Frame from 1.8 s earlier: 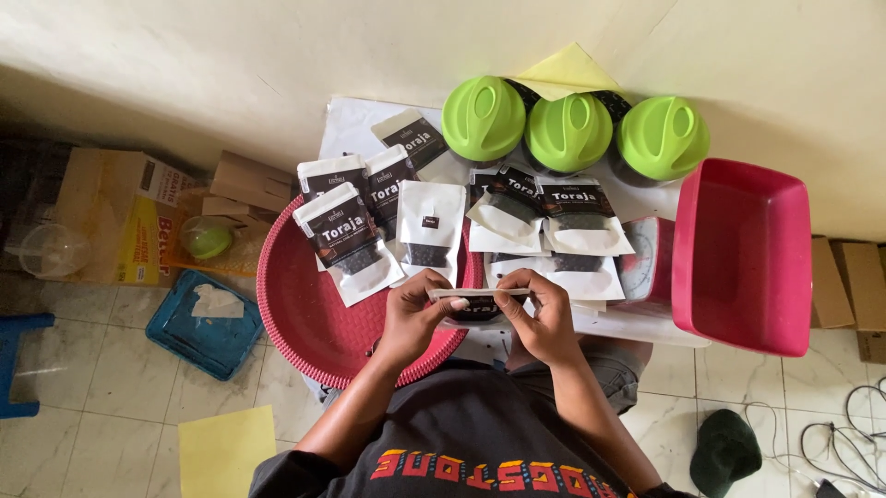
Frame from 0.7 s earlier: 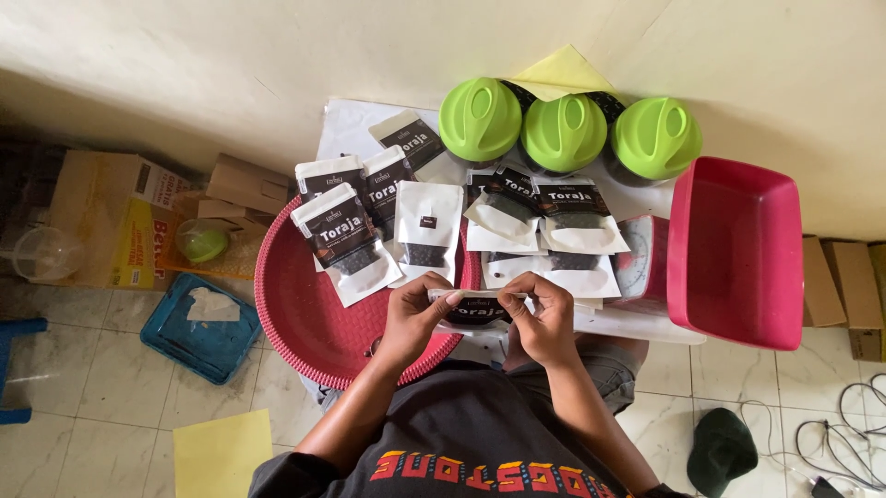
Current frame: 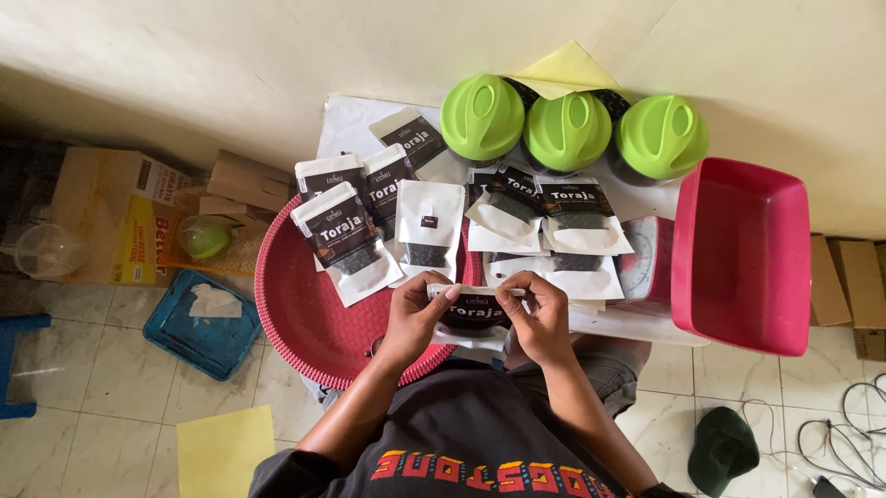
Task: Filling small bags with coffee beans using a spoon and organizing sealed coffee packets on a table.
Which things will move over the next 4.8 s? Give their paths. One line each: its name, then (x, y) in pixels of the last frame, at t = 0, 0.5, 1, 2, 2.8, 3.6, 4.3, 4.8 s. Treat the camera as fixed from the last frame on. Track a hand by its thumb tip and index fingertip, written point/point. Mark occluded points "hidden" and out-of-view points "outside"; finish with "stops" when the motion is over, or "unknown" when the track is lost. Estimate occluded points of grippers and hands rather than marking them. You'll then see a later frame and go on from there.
left hand: (461, 291)/(456, 297) (454, 293)/(447, 299) (466, 308)/(460, 311) (469, 307)/(456, 307) (461, 294)/(451, 297) (453, 281)/(447, 293) (450, 285)/(443, 290) (468, 308)/(459, 306)
right hand: (499, 288)/(499, 293) (489, 291)/(492, 297) (467, 311)/(472, 313) (470, 305)/(484, 309) (499, 291)/(498, 300) (496, 290)/(498, 295) (490, 287)/(491, 289) (467, 298)/(469, 305)

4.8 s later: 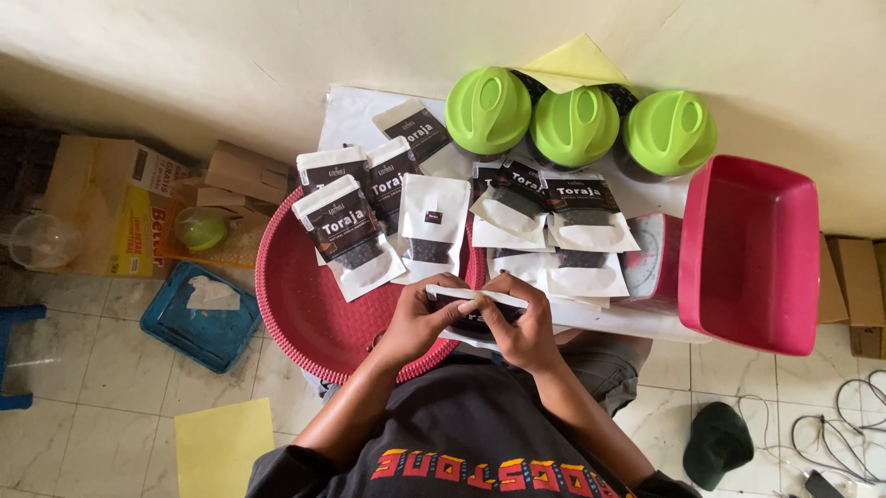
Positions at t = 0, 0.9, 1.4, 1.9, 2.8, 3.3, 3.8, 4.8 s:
black and white Toraja coffee packet: (472, 313) (451, 308) (422, 279) (410, 213) (419, 222) stops
black and white Toraja coffee packet: (512, 196) (512, 196) (512, 196) (512, 196) (512, 196) (515, 200) (513, 193) (457, 270)
left hand: (477, 305)/(468, 302) (429, 272)/(422, 273) (381, 245)/(357, 237) (367, 257)/(349, 247) (419, 263)/(410, 247) (414, 261)/(415, 249) (415, 253)/(418, 246) (458, 263)/(444, 279)
right hand: (477, 294)/(478, 301) (456, 335)/(453, 317) (450, 307)/(448, 290) (433, 267)/(461, 225) (499, 251)/(509, 217) (500, 239)/(500, 217) (505, 224)/(498, 203) (485, 277)/(507, 238)

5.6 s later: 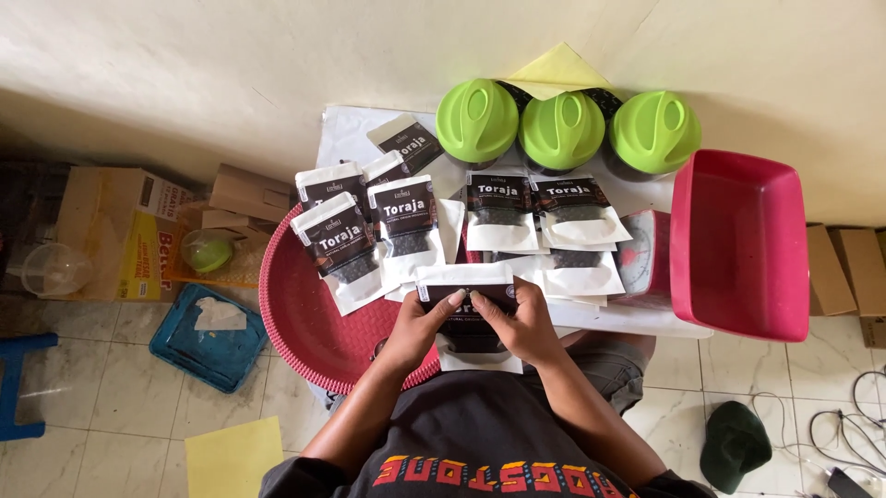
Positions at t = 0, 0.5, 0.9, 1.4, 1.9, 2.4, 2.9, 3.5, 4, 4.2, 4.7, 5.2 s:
black and white Toraja coffee packet: (471, 315) (471, 318) (472, 321) (469, 314) (471, 317) (467, 313) (468, 312) (469, 308) (471, 298) (470, 293) (464, 289) (442, 264)
left hand: (470, 284)/(475, 289) (473, 286)/(476, 293) (471, 291)/(475, 297) (455, 292)/(460, 291) (461, 296)/(467, 297) (456, 291)/(462, 293) (456, 289)/(461, 290) (457, 280)/(463, 288) (460, 271)/(464, 285) (462, 272)/(463, 277) (461, 283)/(454, 291) (469, 289)/(456, 281)
right hand: (465, 288)/(470, 307) (463, 287)/(483, 315) (468, 289)/(482, 311) (466, 301)/(476, 316) (469, 297)/(484, 321) (466, 297)/(474, 319) (468, 294)/(474, 316) (470, 289)/(475, 309) (475, 273)/(480, 294) (471, 269)/(475, 289) (474, 277)/(477, 288) (458, 292)/(464, 289)

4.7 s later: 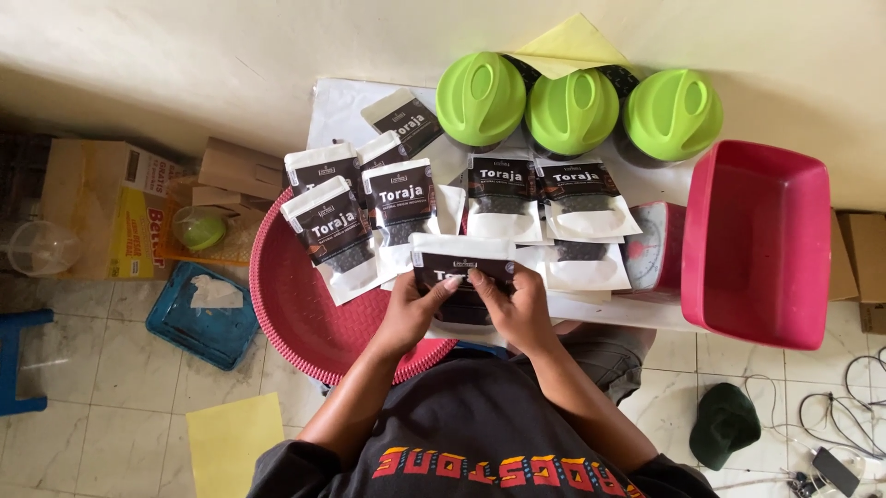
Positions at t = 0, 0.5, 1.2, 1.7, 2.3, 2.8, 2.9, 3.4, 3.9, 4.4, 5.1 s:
black and white Toraja coffee packet: (464, 286) (441, 261) (554, 204) (328, 244) (342, 243) stops
black and white Toraja coffee packet: (503, 198) (503, 198) (503, 198) (503, 198) (503, 198) (503, 198) (503, 198) (495, 200) (441, 257) (448, 303) (471, 314)
left hand: (461, 280)/(453, 287) (469, 288)/(456, 278) (340, 256)/(345, 256) (306, 274)/(281, 263) (343, 242)/(313, 224) (373, 266)/(360, 247) (373, 267)/(360, 248) (403, 271)/(399, 254) (410, 268)/(426, 243) (447, 285)/(443, 286) (473, 303)/(471, 300)
right hand: (474, 275)/(477, 285) (458, 291)/(464, 287) (539, 253)/(543, 247) (381, 296)/(388, 252) (571, 255)/(581, 239) (484, 269)/(496, 237) (484, 261)/(497, 230) (492, 248)/(489, 218) (474, 314)/(454, 300) (485, 299)/(494, 279) (484, 295)/(486, 309)

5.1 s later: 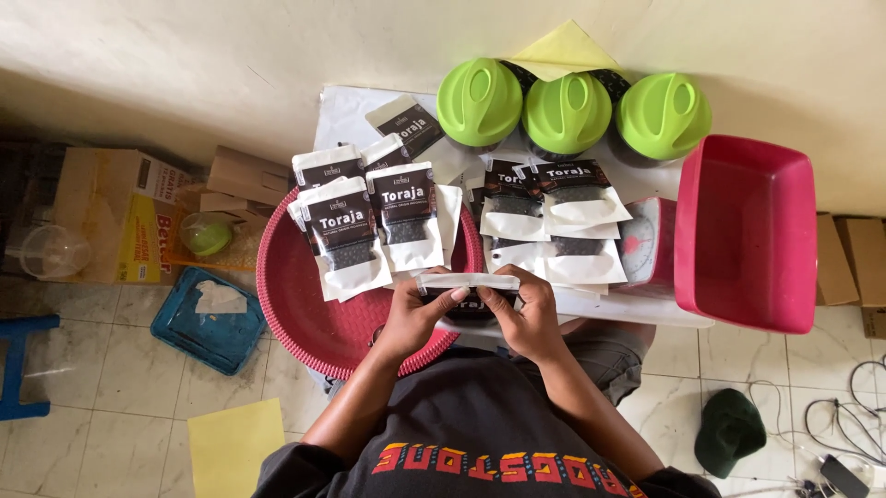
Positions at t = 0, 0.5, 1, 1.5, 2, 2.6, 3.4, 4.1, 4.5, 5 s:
black and white Toraja coffee packet: (468, 299) (462, 304) (460, 304) (458, 307) (456, 308) (461, 312) (462, 312) (464, 314) (461, 315) (460, 324)
left hand: (470, 290)/(468, 288) (459, 293)/(452, 298) (457, 297)/(445, 303) (456, 297)/(443, 304) (458, 294)/(444, 302) (460, 291)/(452, 293) (461, 289)/(454, 285) (466, 291)/(459, 288) (463, 296)/(452, 299) (462, 300)/(455, 300)
right hand: (480, 280)/(483, 295) (471, 287)/(474, 294) (473, 292)/(478, 291) (461, 295)/(468, 294) (459, 292)/(463, 296) (464, 288)/(469, 298) (469, 286)/(472, 296) (467, 287)/(475, 301) (465, 292)/(471, 303) (463, 299)/(466, 309)

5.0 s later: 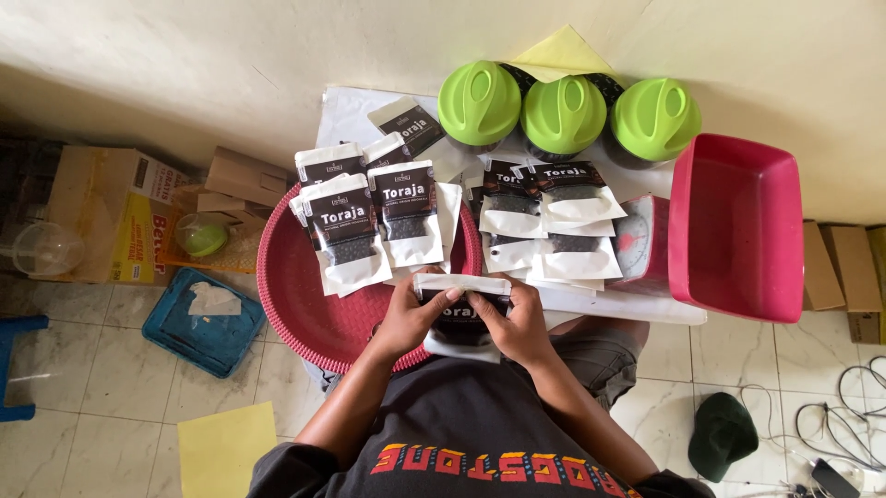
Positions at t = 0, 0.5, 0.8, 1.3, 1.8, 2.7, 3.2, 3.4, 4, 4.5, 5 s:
black and white Toraja coffee packet: (462, 313) (458, 302) (454, 297) (461, 291) (462, 297) (458, 289) (458, 285) (459, 287) (463, 287) (464, 284) (465, 279)
left hand: (464, 290)/(456, 291) (461, 287)/(445, 292) (457, 283)/(438, 291) (467, 285)/(454, 287) (469, 291)/(455, 288) (468, 280)/(457, 280) (469, 270)/(455, 275) (469, 274)/(456, 280) (468, 272)/(461, 278) (466, 269)/(465, 269) (471, 260)/(471, 259)
right hand: (465, 286)/(469, 297) (465, 287)/(464, 290) (455, 282)/(455, 280) (463, 276)/(465, 287) (462, 281)/(467, 289) (460, 282)/(460, 285) (458, 270)/(462, 279) (463, 267)/(467, 279) (464, 262)/(472, 280) (464, 262)/(473, 279) (467, 252)/(475, 271)

